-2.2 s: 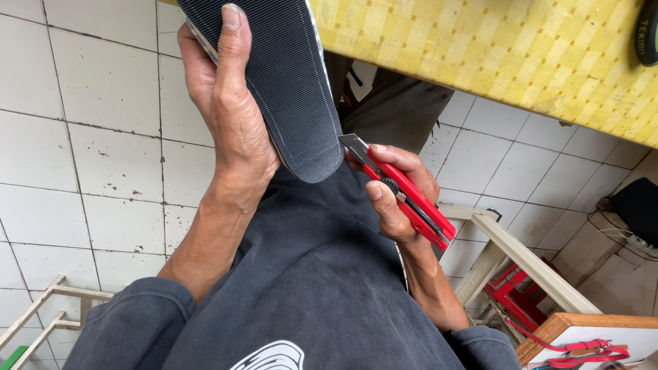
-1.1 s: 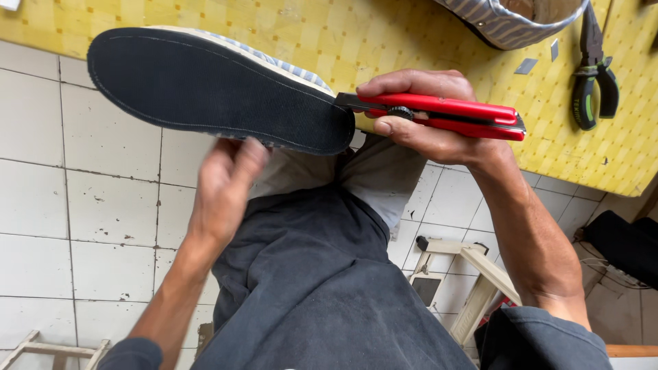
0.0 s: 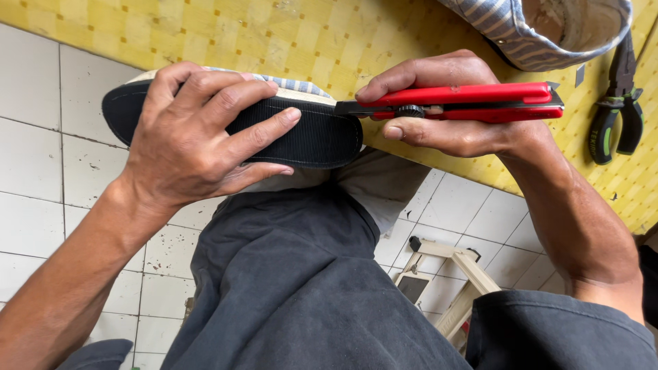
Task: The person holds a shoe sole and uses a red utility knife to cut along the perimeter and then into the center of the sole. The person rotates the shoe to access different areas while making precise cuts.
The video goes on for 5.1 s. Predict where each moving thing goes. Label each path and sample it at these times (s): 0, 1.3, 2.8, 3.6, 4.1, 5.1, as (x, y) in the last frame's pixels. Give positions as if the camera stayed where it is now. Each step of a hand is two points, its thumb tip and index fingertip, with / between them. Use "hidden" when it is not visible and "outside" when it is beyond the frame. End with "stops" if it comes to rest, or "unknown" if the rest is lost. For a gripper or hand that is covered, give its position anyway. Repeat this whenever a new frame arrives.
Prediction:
red utility knife: (458, 104) (456, 129) (441, 170) (415, 191) (406, 198) (389, 213)
right hand: (385, 137)/(369, 101) (403, 150)/(393, 113) (400, 172)/(404, 137) (386, 185)/(397, 153) (380, 191)/(395, 163) (370, 205)/(388, 176)

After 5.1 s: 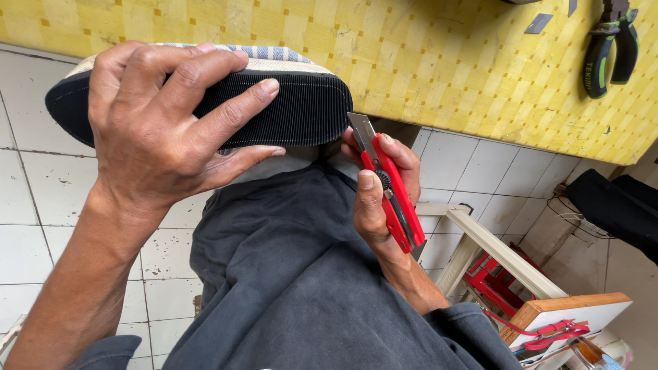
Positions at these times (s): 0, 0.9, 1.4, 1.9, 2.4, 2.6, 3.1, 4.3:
striped shoe with black sole: (216, 98) (213, 117) (245, 123) (243, 127) (257, 135) (260, 135) (269, 141) (293, 159)
red utility knife: (390, 185) (404, 178) (425, 123) (422, 129) (419, 148) (416, 154) (409, 165) (412, 169)
left hand: (291, 159)/(271, 89) (249, 145)/(147, 81) (197, 177)/(183, 135) (185, 158)/(181, 155) (205, 169)/(195, 164) (209, 171)/(199, 167) (222, 182)/(210, 182) (264, 206)/(264, 197)
right hand: (369, 181)/(383, 146) (370, 164)/(384, 127) (372, 109)/(381, 68) (375, 120)/(385, 84) (382, 130)/(392, 95) (379, 135)/(390, 100) (374, 144)/(388, 110) (374, 150)/(387, 112)

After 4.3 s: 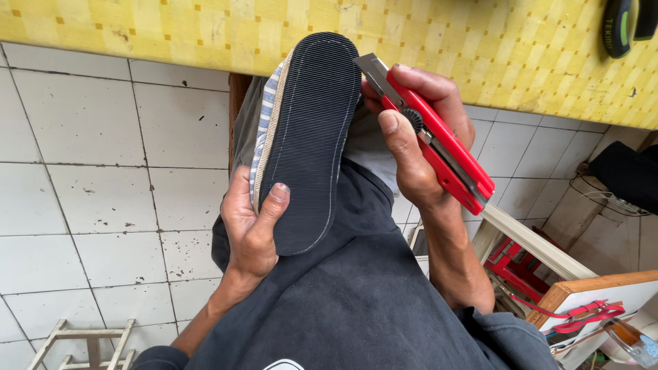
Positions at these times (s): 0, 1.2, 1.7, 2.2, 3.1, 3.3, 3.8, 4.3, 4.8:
striped shoe with black sole: (306, 142) (315, 141) (317, 143) (317, 143) (317, 142) (317, 141) (324, 138) (356, 132) (363, 132)
red utility knife: (429, 137) (419, 161) (417, 174) (411, 182) (403, 195) (401, 196) (408, 202) (445, 203) (424, 190)
left hand: (281, 190)/(280, 183) (298, 194)/(284, 208) (302, 196)/(286, 210) (301, 198)/(286, 210) (303, 202)/(293, 208) (302, 201)/(292, 207) (308, 202)/(297, 204) (311, 163)/(344, 158) (326, 168)/(351, 172)
right hand: (388, 120)/(399, 81) (388, 146)/(401, 111) (387, 160)/(401, 124) (384, 170)/(398, 133) (374, 188)/(392, 147) (374, 189)/(392, 150) (385, 194)/(401, 157) (449, 198)/(448, 153) (406, 191)/(428, 147)

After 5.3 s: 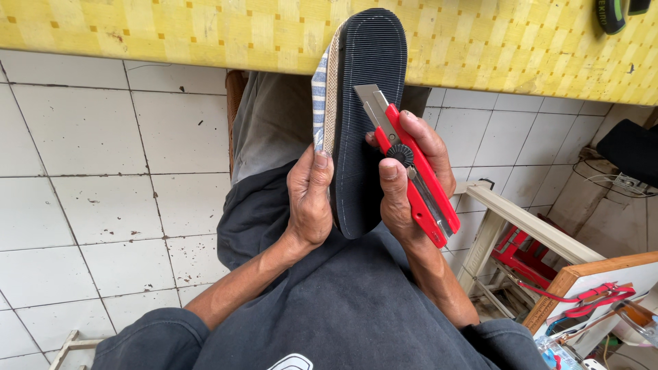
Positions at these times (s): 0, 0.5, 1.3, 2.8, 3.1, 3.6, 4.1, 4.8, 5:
striped shoe with black sole: (356, 121) (357, 120) (353, 116) (350, 116) (349, 117) (355, 103) (357, 105) stops
red utility knife: (410, 166) (409, 165) (395, 159) (391, 168) (391, 171) (391, 181) (388, 190) (387, 200) (386, 204)
left hand: (322, 160)/(346, 167) (324, 160)/(346, 170) (328, 156)/(339, 172) (330, 154)/(329, 177) (329, 153)/(328, 176) (328, 152)/(338, 169) (327, 152)/(335, 173) (329, 154)/(336, 174) (328, 153)/(332, 177)
right hand: (388, 167)/(411, 124) (388, 168)/(411, 125) (365, 163)/(385, 114) (372, 171)/(385, 128) (373, 174)/(386, 131) (370, 184)/(384, 142) (368, 193)/(381, 152) (367, 204)/(381, 162) (366, 208)/(381, 166)

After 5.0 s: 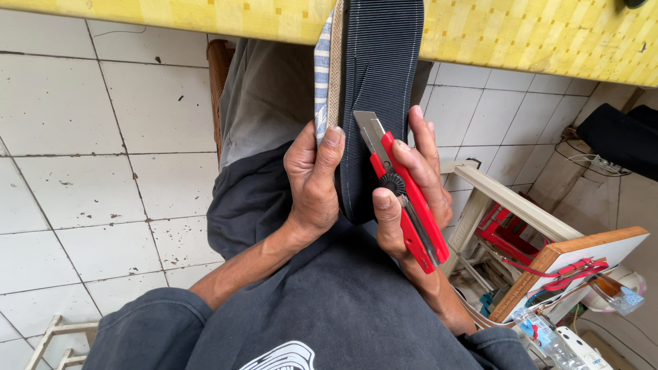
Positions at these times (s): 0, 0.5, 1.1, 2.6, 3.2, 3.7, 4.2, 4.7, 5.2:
red utility knife: (402, 193) (401, 199) (398, 209) (398, 225) (396, 231) (394, 236) (393, 243) stops
left hand: (337, 136)/(339, 163) (336, 138)/(342, 159) (334, 137)/(339, 161) (334, 135)/(338, 159) (333, 129)/(336, 155) (328, 127)/(337, 148) (327, 124)/(333, 144) (331, 127)/(329, 140) (326, 121)/(323, 130)
right hand: (381, 198)/(396, 151) (381, 206)/(394, 159) (378, 215)/(391, 171) (375, 232)/(388, 187) (373, 239)/(385, 195) (370, 243)/(384, 201) (370, 250)/(383, 208) stops

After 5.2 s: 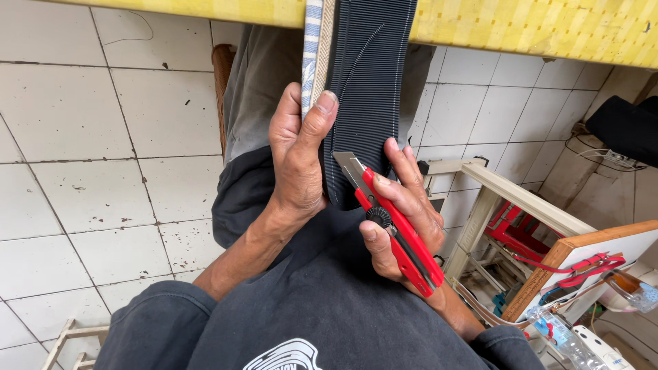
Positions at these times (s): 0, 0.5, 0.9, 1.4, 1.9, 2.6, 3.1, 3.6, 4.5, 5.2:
striped shoe with black sole: (362, 67) (361, 67) (360, 65) (358, 67) (358, 64) (352, 64) (354, 58) (336, 23) (346, 22) (339, 25)
red utility knife: (391, 224) (390, 228) (389, 232) (390, 236) (388, 240) (387, 249) (392, 252) (391, 235) (392, 239) (383, 243)
left hand: (323, 106)/(321, 116) (321, 98)/(317, 111) (319, 91)/(315, 107) (322, 90)/(316, 111) (320, 83)/(319, 99) (312, 78)/(319, 89) (315, 64)/(318, 78) (276, 79)/(279, 119) (287, 75)/(287, 121) (280, 68)/(278, 116)
right hand: (364, 231)/(377, 186) (363, 236)/(375, 194) (361, 243)/(372, 198) (365, 247)/(373, 201) (365, 251)/(373, 208) (364, 261)/(371, 217) (372, 263)/(377, 216) (390, 260)/(372, 180) (379, 249)/(366, 180) (370, 256)/(359, 185)

